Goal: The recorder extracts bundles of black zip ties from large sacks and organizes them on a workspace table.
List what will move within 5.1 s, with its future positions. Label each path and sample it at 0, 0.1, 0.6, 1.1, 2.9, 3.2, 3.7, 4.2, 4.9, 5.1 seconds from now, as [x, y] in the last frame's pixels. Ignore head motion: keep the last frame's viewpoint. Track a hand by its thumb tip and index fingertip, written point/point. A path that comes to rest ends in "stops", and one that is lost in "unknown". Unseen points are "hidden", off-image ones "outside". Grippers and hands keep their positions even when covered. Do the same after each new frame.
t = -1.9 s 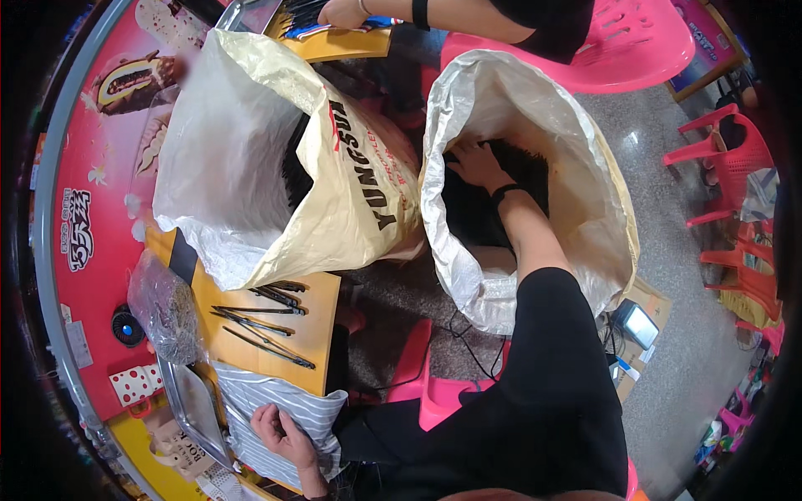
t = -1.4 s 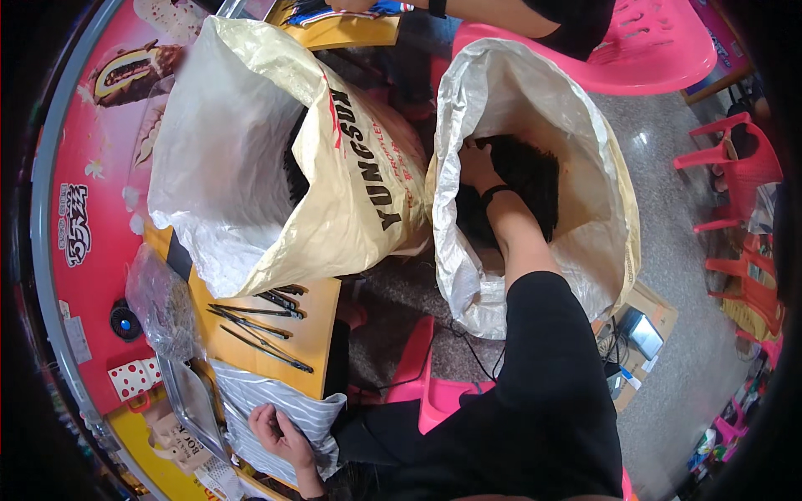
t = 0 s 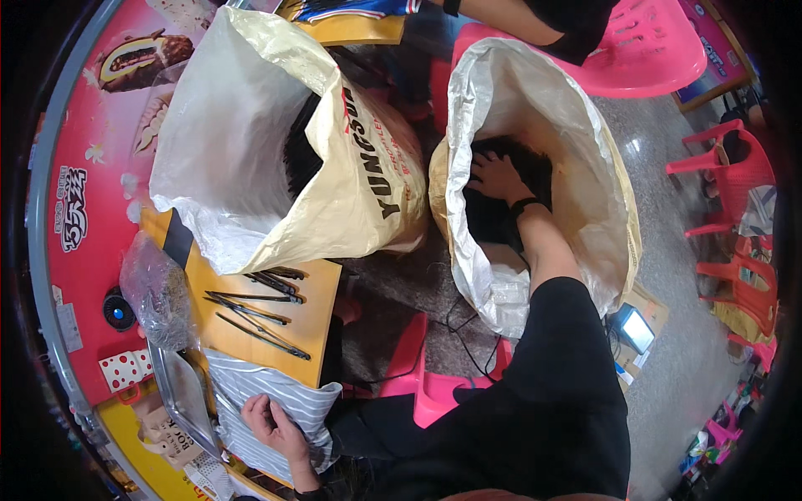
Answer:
tan woven sack with white lining: [534, 185] [534, 185] [539, 188] [537, 187] [542, 183] [543, 177] [533, 186] [546, 209] [522, 210] [529, 211]
left hand: [274, 406]/[269, 398] [273, 406]/[268, 399] [274, 405]/[268, 397] [276, 407]/[271, 400] [276, 403]/[271, 396] [272, 410]/[262, 403] [389, 444]/[389, 442] [444, 372]/[471, 344] [445, 338]/[452, 325] [442, 361]/[452, 334]
right hand: [470, 185]/[468, 166] [474, 188]/[470, 168] [457, 169]/[460, 153] [457, 158]/[460, 142] [473, 177]/[473, 160] [488, 152]/[479, 135] [591, 126]/[593, 91] [582, 150]/[583, 136] [583, 169]/[586, 153] [589, 160]/[595, 139]

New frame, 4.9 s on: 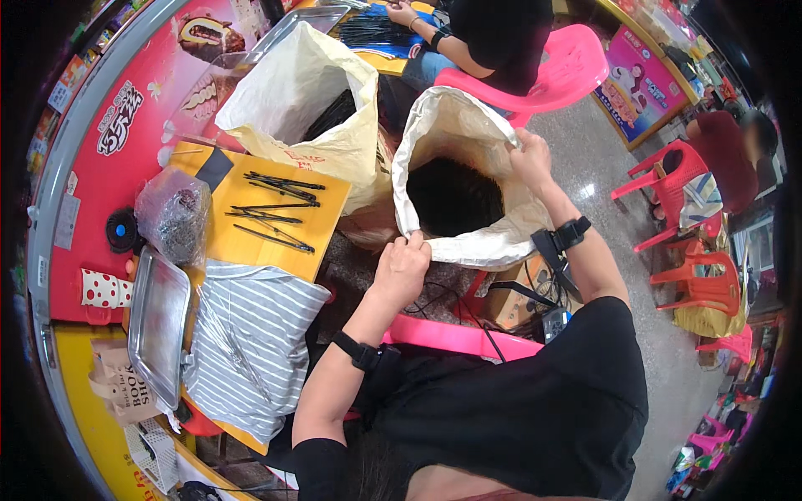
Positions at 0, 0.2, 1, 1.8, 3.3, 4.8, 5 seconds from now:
tan woven sack with white lining: [471, 178] [475, 173] [469, 173] [469, 173] [469, 173] [456, 163] [464, 155]
left hand: [417, 260]/[423, 250] [416, 271]/[424, 239] [337, 306]/[337, 279] [292, 295]/[287, 280] [412, 244]/[415, 219] [289, 365]/[276, 346] [295, 380]/[282, 363]
right hand: [509, 145]/[511, 137] [512, 137]/[515, 126] [444, 165]/[443, 153] [443, 182]/[443, 175] [440, 190]/[439, 180] [427, 146]/[430, 144] [452, 142]/[458, 141]

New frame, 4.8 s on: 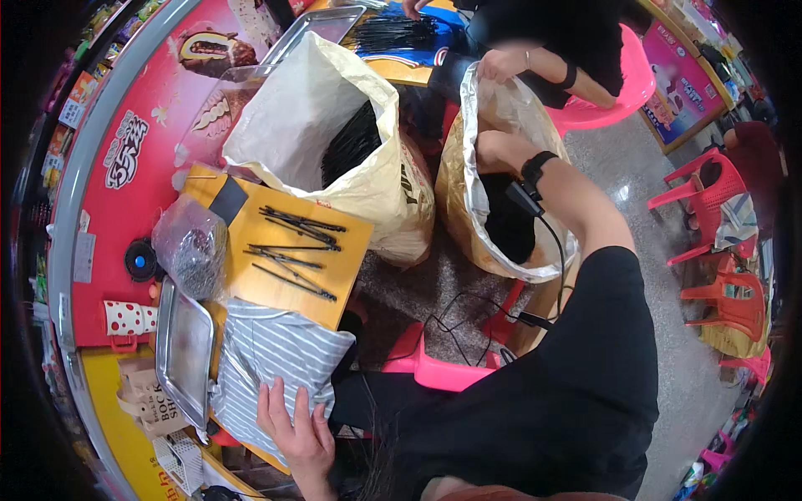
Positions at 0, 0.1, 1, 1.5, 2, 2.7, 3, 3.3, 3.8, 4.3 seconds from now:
tan woven sack with white lining: [504, 182] [513, 181] [458, 283] stops
black hinged rib strip: [294, 279] [294, 279] [294, 279] [295, 255] [294, 367] [246, 405] [255, 409] [252, 408] stops
left hand: [313, 410]/[300, 394] [318, 423]/[306, 409] [310, 460]/[296, 455] [314, 442]/[301, 434] [304, 429]/[304, 421] [299, 427]/[279, 406] [294, 422]/[287, 415] [294, 424]/[288, 417] [296, 426]/[287, 418] [295, 427]/[281, 418]
right hand: [472, 158]/[475, 154] [500, 161]/[506, 158] [303, 411]/[298, 400] [331, 271]/[333, 253] [298, 369]/[295, 355] [281, 429]/[284, 425] [280, 410]/[281, 410] [284, 349]/[278, 351] [287, 349]/[282, 349] [279, 345]/[281, 344]

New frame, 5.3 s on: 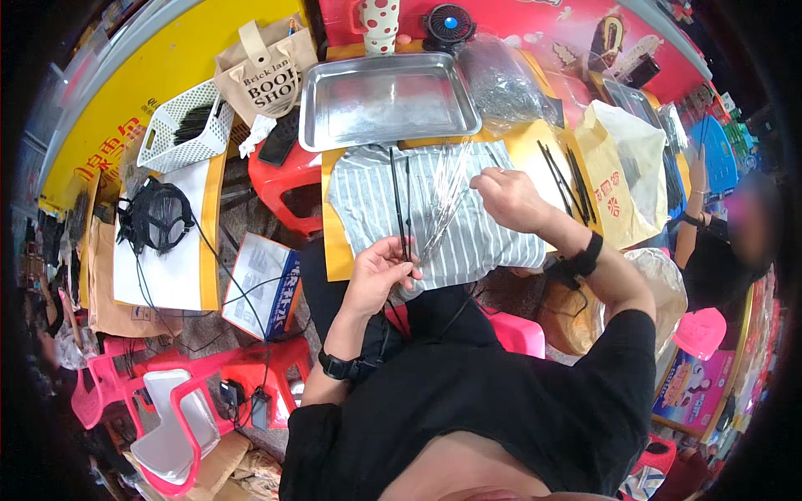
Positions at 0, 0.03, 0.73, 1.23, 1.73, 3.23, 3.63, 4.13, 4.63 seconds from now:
black hinged rib strip: [403, 204] [403, 204] [399, 207] [400, 209] [402, 207] [427, 228] [426, 220] [430, 219] [414, 221]
thin silver wire: [449, 218] [451, 219] [440, 223] [431, 227] [424, 232] [436, 234] [432, 229] [434, 224] [418, 222]
left hand: [410, 264]/[412, 242] [409, 264]/[412, 240] [410, 260]/[407, 243] [408, 270]/[406, 230] [409, 269]/[408, 229] [414, 268]/[411, 258] [412, 255]/[414, 251] stops
right hand: [489, 201]/[481, 194] [492, 197]/[482, 190] [537, 180]/[535, 173] [435, 226]/[427, 229] [428, 232]/[423, 235] [456, 199]/[444, 211] [457, 201]/[444, 211] [425, 240]/[425, 234] [417, 238]/[417, 227]

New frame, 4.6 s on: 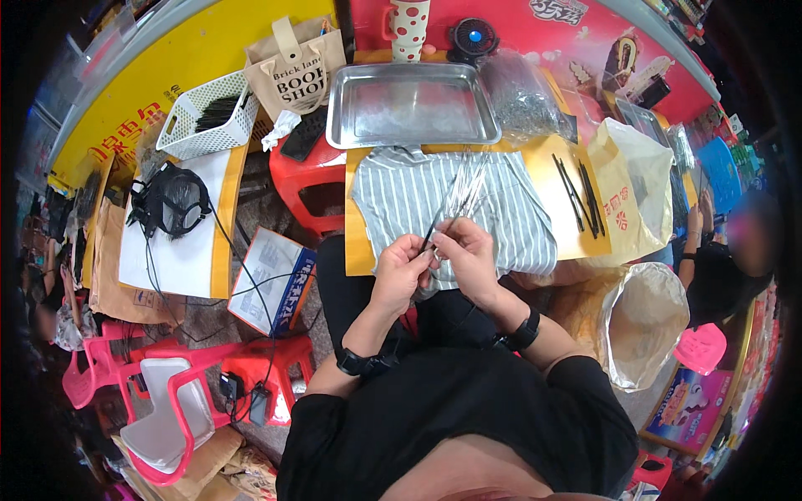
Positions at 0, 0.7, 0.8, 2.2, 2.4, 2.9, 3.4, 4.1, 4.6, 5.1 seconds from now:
black hinged rib strip: [436, 220] [392, 185] [392, 199] stops
black hinged rib strip: [570, 193] [572, 183] [574, 188] [451, 194] [457, 196] [457, 200] [445, 198] [455, 201] [451, 199] [457, 199]
thin silver wire: hidden hidden hidden hidden hidden hidden hidden [496, 212] [472, 223] [482, 213]
left hand: [429, 255]/[433, 246] [405, 239]/[391, 207] [413, 242]/[403, 210] [443, 255]/[443, 243] [446, 256]/[446, 243] [447, 255]/[446, 241] [442, 252]/[441, 237] [446, 260]/[448, 241] stops
right hand: [437, 237]/[437, 227] [571, 218]/[576, 209] [573, 219]/[577, 209] [501, 201]/[501, 197] [516, 198]/[519, 195] [521, 200]/[523, 193] [509, 202]/[501, 199] [528, 189]/[528, 184] [505, 199]/[496, 196] [518, 184]/[511, 179]

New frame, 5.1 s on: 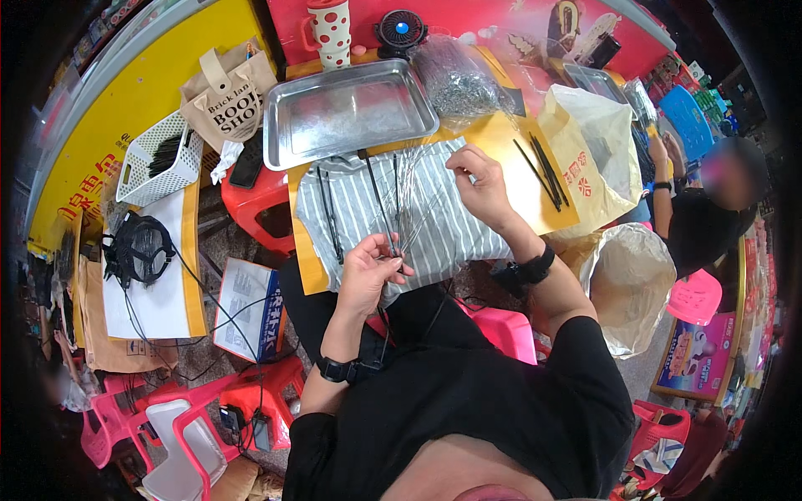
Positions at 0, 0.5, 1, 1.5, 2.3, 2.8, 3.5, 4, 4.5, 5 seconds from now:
black hinged rib strip: [387, 203] [385, 204] [389, 204] [402, 208] [398, 205] [387, 206] [398, 220] [410, 221] [406, 228] [407, 222]
thin silver wire: [429, 208] [425, 215] [427, 212] [430, 213] [427, 221] [414, 241] [410, 249] [414, 242] [411, 234] [411, 230]
left hand: [400, 260]/[398, 239] [399, 261]/[396, 240] [401, 261]/[399, 242] [412, 265]/[416, 249] [407, 269]/[413, 256] [399, 267]/[402, 255] [397, 270]/[400, 245] [394, 270]/[398, 247] [383, 275]/[386, 262] [397, 258]/[401, 250]
right hand: [461, 172]/[452, 168] [461, 178]/[449, 176] [464, 173]/[456, 169] [454, 180]/[447, 177] [446, 191]/[448, 191] [422, 210]/[422, 218] [416, 222]/[413, 224] [423, 208]/[416, 217] [437, 192]/[430, 200] [425, 197]/[418, 206]

